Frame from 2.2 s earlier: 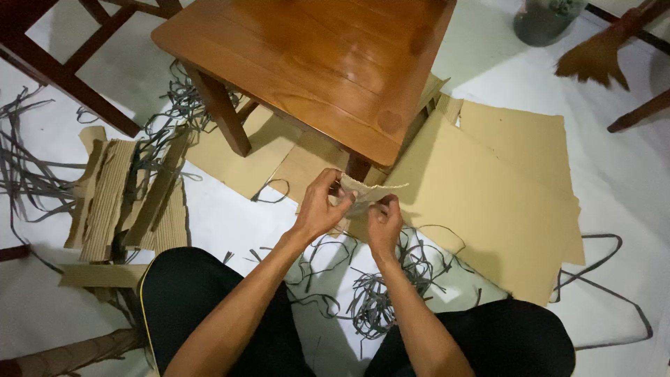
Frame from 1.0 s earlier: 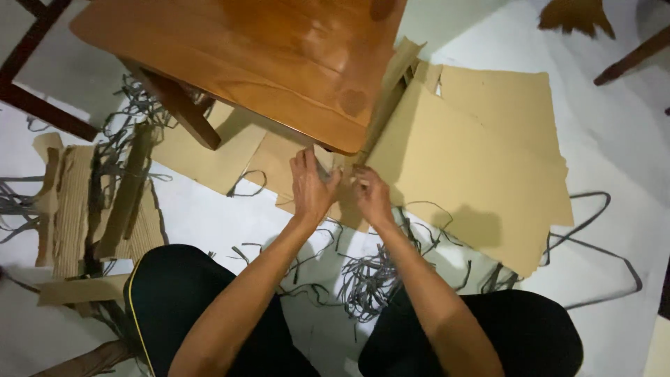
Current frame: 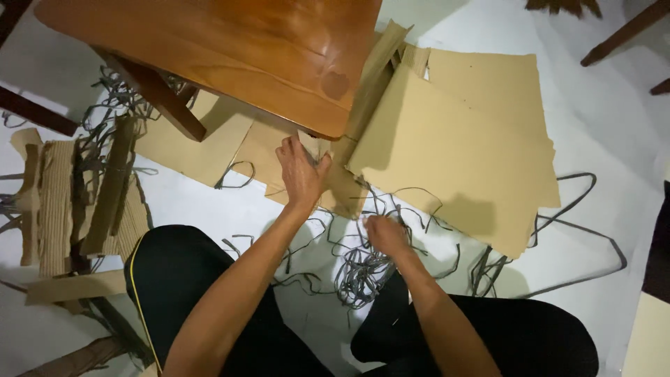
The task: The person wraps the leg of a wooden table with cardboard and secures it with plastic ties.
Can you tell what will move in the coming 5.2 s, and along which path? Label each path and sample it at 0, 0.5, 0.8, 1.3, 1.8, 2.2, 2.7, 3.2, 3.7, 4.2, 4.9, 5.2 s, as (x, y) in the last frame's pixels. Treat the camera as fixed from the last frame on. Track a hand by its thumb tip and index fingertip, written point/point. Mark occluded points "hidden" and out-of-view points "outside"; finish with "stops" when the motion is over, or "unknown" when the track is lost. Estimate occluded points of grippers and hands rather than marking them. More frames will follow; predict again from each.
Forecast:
folded brown cardboard piece: (313, 155) (311, 155) (312, 155) (310, 166) (308, 161) (307, 163) (309, 170) (304, 182) stops
grey plastic tie: (368, 219) (360, 171) (330, 146) (320, 140) (309, 135) (306, 138) (310, 152) (313, 164) (303, 168) (299, 164) (304, 167) (312, 165)
left hand: (327, 158)/(298, 138) (325, 158)/(296, 136) (324, 159)/(298, 134) (309, 146)/(299, 127) (303, 128)/(309, 125) (302, 131)/(306, 130) (295, 141)/(296, 144) (294, 156)/(293, 159) (300, 179)/(298, 179) (304, 181)/(303, 181) (298, 169)/(307, 158) (302, 166)/(305, 162)
right hand: (371, 228)/(372, 228) (367, 168)/(362, 175) (334, 142)/(330, 134) (318, 149)/(321, 134) (319, 149)/(323, 142) (315, 148)/(321, 130) (319, 156)/(338, 160) (330, 178)/(322, 164) (320, 175)/(312, 163) (310, 176)/(303, 160) (315, 176)/(308, 168) (314, 169)/(314, 165)

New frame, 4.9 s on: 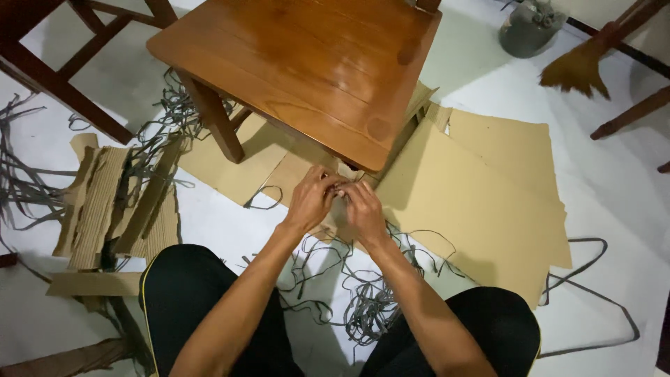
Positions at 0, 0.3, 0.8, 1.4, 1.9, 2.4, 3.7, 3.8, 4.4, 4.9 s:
grey plastic tie: (339, 187) (347, 186) (347, 189) (346, 180) (354, 180) (350, 180) (347, 182) (346, 183) (349, 180) (347, 185)
left hand: (334, 188)/(343, 180) (339, 186)/(342, 182) (342, 181)/(338, 183) (332, 177)/(335, 179) (328, 167)/(328, 167) (329, 168)/(328, 168) (326, 167)/(326, 172) (325, 166)/(324, 170) (341, 178)/(339, 178) (346, 177)/(348, 187)
right hand: (348, 196)/(343, 189) (347, 190)/(347, 187) (352, 196)/(354, 191) (363, 186)/(365, 185) (371, 179)/(376, 179) (352, 184)/(365, 181) (356, 180)/(355, 185) (358, 183)/(354, 191) (363, 178)/(356, 182) (348, 194)/(345, 191)

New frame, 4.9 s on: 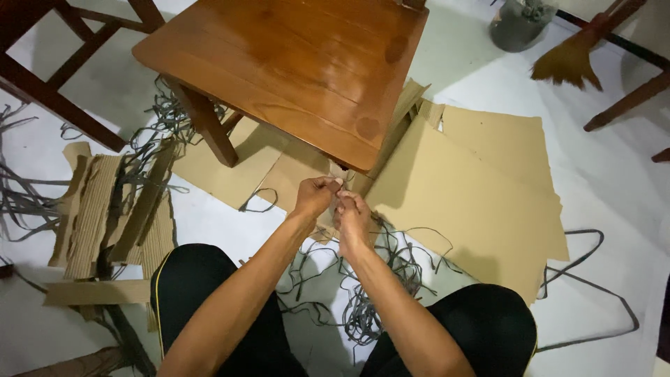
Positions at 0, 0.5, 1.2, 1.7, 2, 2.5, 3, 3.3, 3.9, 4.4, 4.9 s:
grey plastic tie: hidden hidden hidden hidden hidden hidden hidden (350, 265) (357, 187) (355, 188) (341, 209)
left hand: (340, 180)/(342, 191) (338, 185)/(343, 193) (336, 189)/(330, 183) (339, 190)/(339, 185) (333, 185)/(333, 184) (333, 182)/(330, 181) (316, 205)/(312, 195) (311, 216)/(310, 205) (317, 178)/(324, 164) (309, 168)/(309, 163) (314, 203)/(313, 203)
right hand: (343, 197)/(340, 195) (346, 192)/(343, 196) (348, 189)/(343, 194) (348, 185)/(342, 195) (353, 184)/(347, 194) (367, 184)/(360, 191) (355, 264)/(356, 264) (350, 269)/(352, 268) (365, 186)/(362, 178) (363, 190)/(362, 181) (347, 215)/(344, 201)

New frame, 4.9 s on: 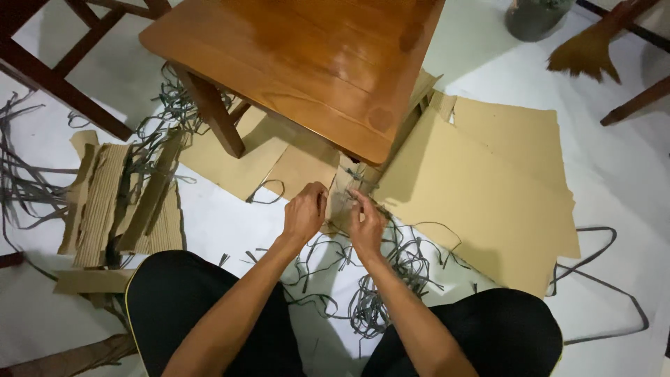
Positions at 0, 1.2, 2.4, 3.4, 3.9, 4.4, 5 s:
left hand: (324, 194)/(323, 194) (343, 195)/(343, 189) (343, 198)/(341, 192) (337, 201)/(340, 197) (341, 197)/(339, 193) (344, 193)/(344, 199) (328, 184)/(333, 184)
right hand: (356, 207)/(354, 192) (350, 205)/(346, 194) (352, 200)/(349, 193) (354, 193)/(349, 193) (348, 201)/(350, 197) (350, 201)/(349, 192) (357, 196)/(356, 197)

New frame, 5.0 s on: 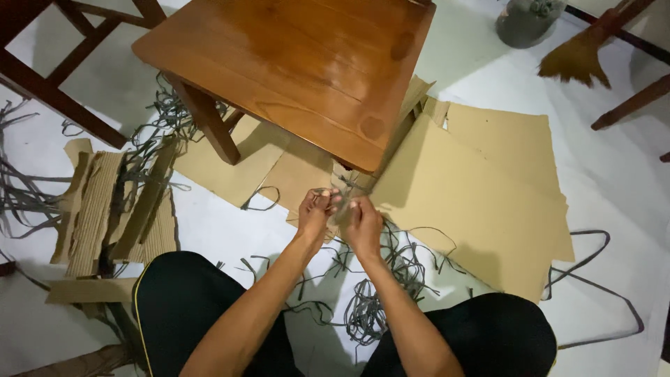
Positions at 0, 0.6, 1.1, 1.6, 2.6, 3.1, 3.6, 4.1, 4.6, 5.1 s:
left hand: (326, 192)/(330, 192) (323, 187)/(323, 186) (323, 186)/(325, 187) (340, 195)/(338, 196) (338, 198)/(341, 199) (335, 199)/(335, 199) (341, 198)/(342, 194) (334, 189)/(333, 189) (324, 203)/(322, 195) (314, 244)/(312, 238)
right hand: (354, 203)/(354, 205) (361, 197)/(357, 200) (355, 195)/(349, 197) (353, 197)/(348, 200) (346, 202)/(346, 204) (346, 197)/(342, 202) (347, 196)/(343, 201) (355, 194)/(352, 202) (384, 218)/(381, 222) (358, 269)/(354, 268)

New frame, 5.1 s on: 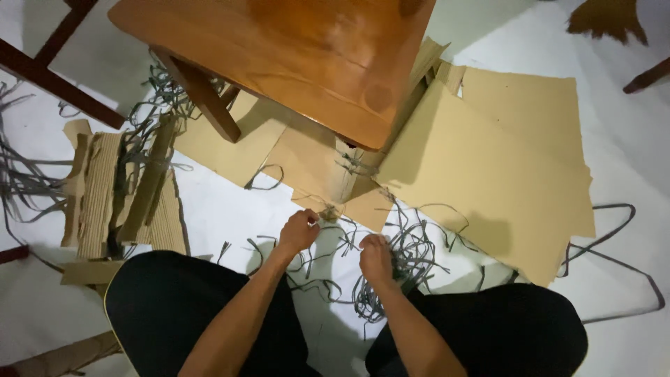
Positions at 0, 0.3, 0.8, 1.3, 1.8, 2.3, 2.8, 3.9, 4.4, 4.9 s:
grey plastic tie: hidden (367, 232) (372, 175) (366, 168) (356, 181) (344, 189) (337, 190) (341, 194) (342, 191) (344, 188)
left hand: (317, 226)/(315, 220) (318, 231)/(315, 225) (315, 168)/(319, 161) (328, 149)/(331, 142) (310, 178)/(311, 178) (323, 195)/(323, 194) (336, 207)/(335, 203) (333, 195)/(335, 187) (338, 185)/(339, 188) (325, 179)/(325, 181)
right hand: (363, 251)/(359, 250) (372, 248)/(368, 240) (379, 175)/(381, 164) (368, 150)/(369, 141) (369, 181)/(367, 177) (357, 193)/(354, 187) (342, 196)/(339, 188) (350, 206)/(346, 198) (347, 199)/(349, 192) (363, 184)/(362, 188)

